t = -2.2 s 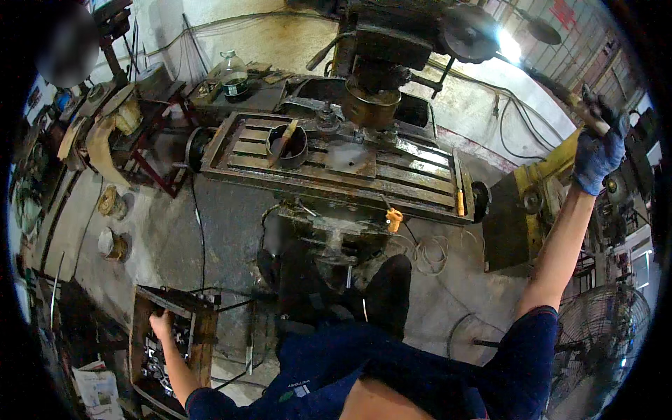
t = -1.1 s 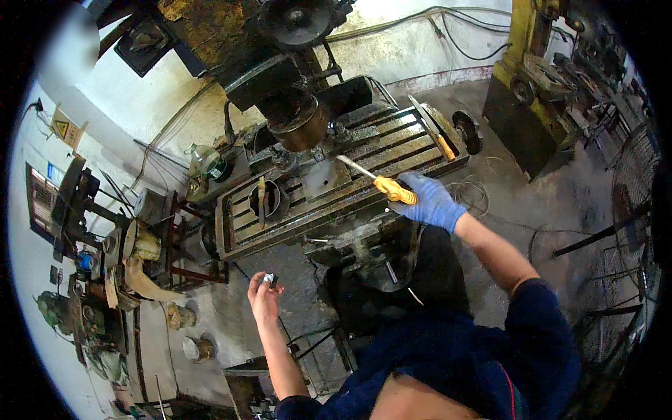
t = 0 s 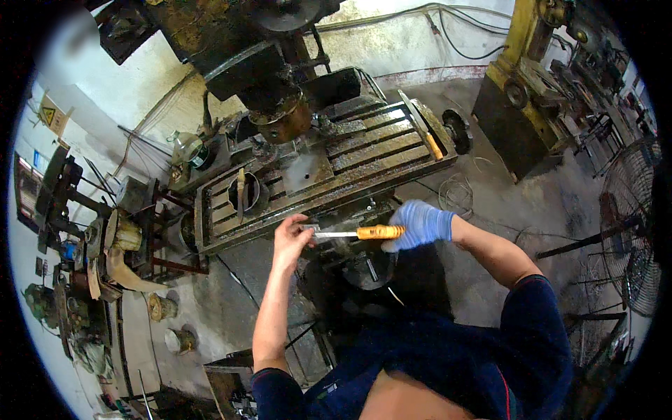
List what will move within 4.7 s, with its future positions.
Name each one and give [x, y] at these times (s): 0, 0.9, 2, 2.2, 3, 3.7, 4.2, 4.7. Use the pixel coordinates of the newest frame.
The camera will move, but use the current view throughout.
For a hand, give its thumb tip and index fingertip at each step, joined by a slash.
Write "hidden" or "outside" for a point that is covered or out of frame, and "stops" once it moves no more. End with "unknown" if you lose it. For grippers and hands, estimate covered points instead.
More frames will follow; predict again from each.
orange-handled metal file: [360, 233] [369, 195] stops
long feed lever with pale grip: outside outside outside outside [417, 13] [421, 27] [414, 30] [417, 31]
small metal block: [309, 229] [299, 156] [301, 144] [296, 147] [304, 147] stops
left hand: [311, 232]/[307, 219] [304, 164]/[302, 159] [303, 153]/[292, 150] [297, 155]/[285, 154] [303, 150]/[295, 154] [304, 152]/[295, 155] [286, 168]/[277, 157] [251, 217]/[235, 200]
right hand: [387, 246]/[402, 232] [422, 219]/[423, 210] [469, 100]/[463, 86] unknown

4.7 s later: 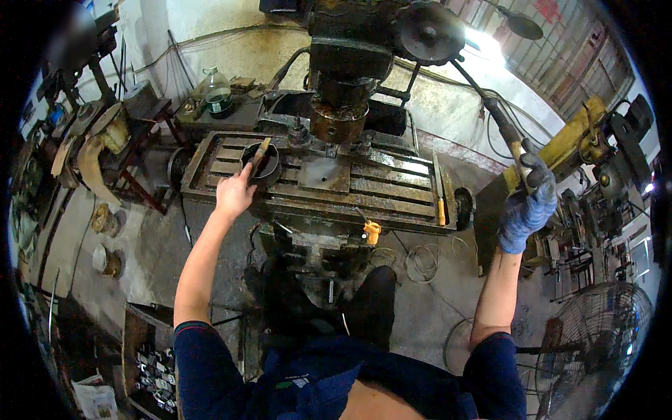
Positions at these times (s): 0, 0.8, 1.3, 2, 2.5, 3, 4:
long feed lever with pale grip: [505, 126] [504, 130] [495, 137] [485, 142] [494, 133] [506, 112] hidden
wooden-handled brush: [256, 160] [314, 152] [311, 162] [313, 166] [317, 163] [320, 157] [253, 157]
left hand: [252, 187]/[247, 163] [307, 157]/[308, 152] [302, 167]/[305, 161] [297, 173]/[300, 167] [297, 168]/[300, 167] [304, 161]/[308, 161] [244, 172]/[242, 163]
right hand: [545, 176]/[530, 160] [548, 184]/[527, 178] [533, 196]/[512, 187] [514, 201]/[498, 202] [527, 186]/[513, 169] [553, 161]/[548, 147] [398, 240]/[401, 235]

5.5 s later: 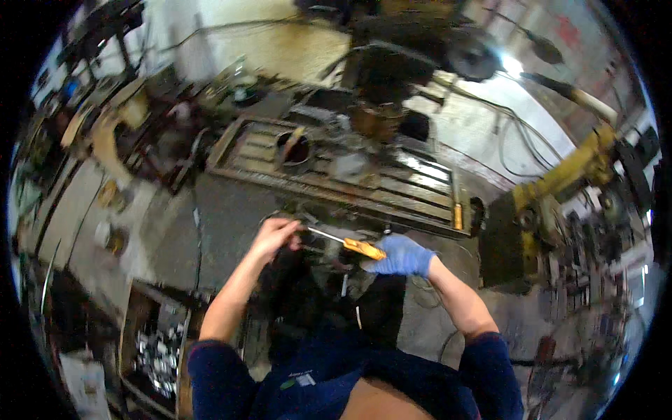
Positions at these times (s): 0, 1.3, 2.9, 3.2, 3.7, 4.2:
orange-handled metal file: [346, 243] [322, 268] [395, 221] stops
small metal block: hidden hidden [345, 166] [359, 158] [362, 149] [363, 146]
left hand: [298, 223]/[300, 231] [178, 301]/[171, 300] [345, 171]/[342, 165] [356, 165]/[356, 159] [360, 154]/[352, 148] [363, 152]/[352, 143]
right hand: [366, 261]/[383, 256] [345, 290]/[353, 280] [389, 233]/[395, 232] [397, 245]/[403, 244] [442, 247]/[446, 245] [622, 136]/[620, 114]

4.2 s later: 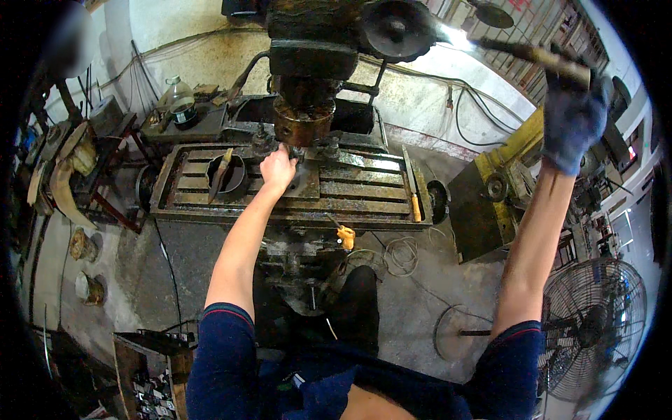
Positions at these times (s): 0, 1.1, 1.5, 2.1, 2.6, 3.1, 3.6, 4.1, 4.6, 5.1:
long feed lever with pale grip: [527, 54] [479, 114] [479, 122] [482, 120] [481, 116] [482, 118] [469, 130] [459, 134] [461, 136] [473, 119]
wooden-handled brush: [219, 174] [220, 171] [218, 175] [218, 175] [219, 174] [265, 163] [277, 161] [283, 176] stops
left hand: [296, 160]/[284, 153] [227, 185]/[226, 182] [257, 189]/[259, 177] [276, 173]/[273, 160] [217, 196]/[208, 175] [258, 170]/[258, 165] [270, 165]/[270, 161] [269, 184]/[272, 180] stops
right hand: [595, 95]/[588, 70] [529, 171]/[517, 153] [529, 166]/[515, 153] [531, 175]/[514, 155] [537, 167]/[516, 155] [541, 175]/[513, 164] [516, 191]/[492, 184] [502, 198]/[477, 195] [504, 195]/[477, 187] [526, 178]/[509, 162]

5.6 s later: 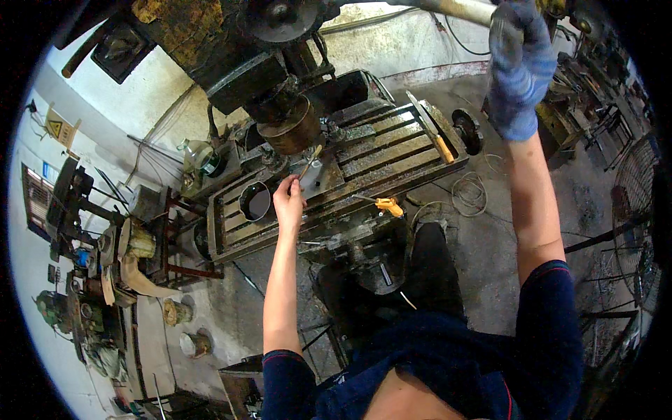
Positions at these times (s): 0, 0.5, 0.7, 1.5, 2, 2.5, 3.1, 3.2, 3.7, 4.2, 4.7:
orange-handled metal file: [379, 202] [379, 202] [379, 202] [390, 188] [332, 171] [338, 200] [334, 299] [325, 296] [332, 292] [323, 309] [340, 239]
long feed lever with pale grip: [430, 3] outside outside outside stops
wooden-handled brush: [308, 166] [295, 170] [258, 188] [251, 204] stops
small metal block: [311, 154] [311, 154] [311, 154] [245, 247] [276, 272] [306, 267] [311, 294] [287, 318] hidden hidden hidden
small metal block: hidden hidden hidden hidden hidden hidden hidden hidden hidden [236, 368] [293, 254]
left hand: [295, 181]/[298, 177] [283, 186]/[282, 181] [253, 206]/[251, 199] [247, 248]/[241, 243] [276, 276]/[271, 272] [299, 266]/[303, 265] [297, 304]/[298, 297] [278, 331]/[278, 322] [263, 409]/[259, 404] [243, 366]/[238, 363] [295, 252]/[295, 246]

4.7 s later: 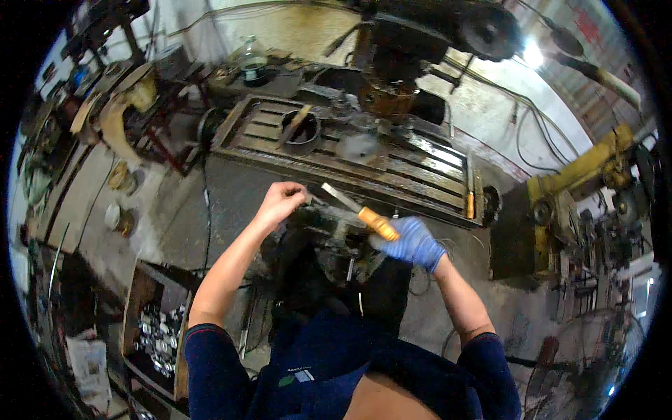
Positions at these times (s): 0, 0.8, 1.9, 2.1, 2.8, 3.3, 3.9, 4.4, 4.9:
orange-handled metal file: [361, 212] [396, 207] [400, 211] stops
long feed lever with pale grip: [588, 70] [588, 70] [572, 113] [565, 122] [560, 125] [555, 133] [551, 143] [533, 141] [537, 152]
small metal block: [306, 195] [369, 139] [373, 129] [373, 129] [371, 130] [372, 130] [377, 130] hidden hidden
left hand: [305, 195]/[306, 191] [365, 147]/[364, 138] [369, 134]/[358, 131] [369, 135]/[358, 133] [369, 134]/[356, 132] [366, 134]/[356, 132] [285, 175]/[280, 177] [165, 231]/[164, 225] [149, 306]/[143, 303]
right hand: [374, 243]/[386, 237] [404, 220]/[410, 218] [624, 188]/[608, 159] [609, 196]/[593, 170] [599, 187]/[580, 170] [581, 197]/[566, 183] [571, 206]/[552, 195] [543, 191]/[541, 178] [550, 189]/[548, 177]

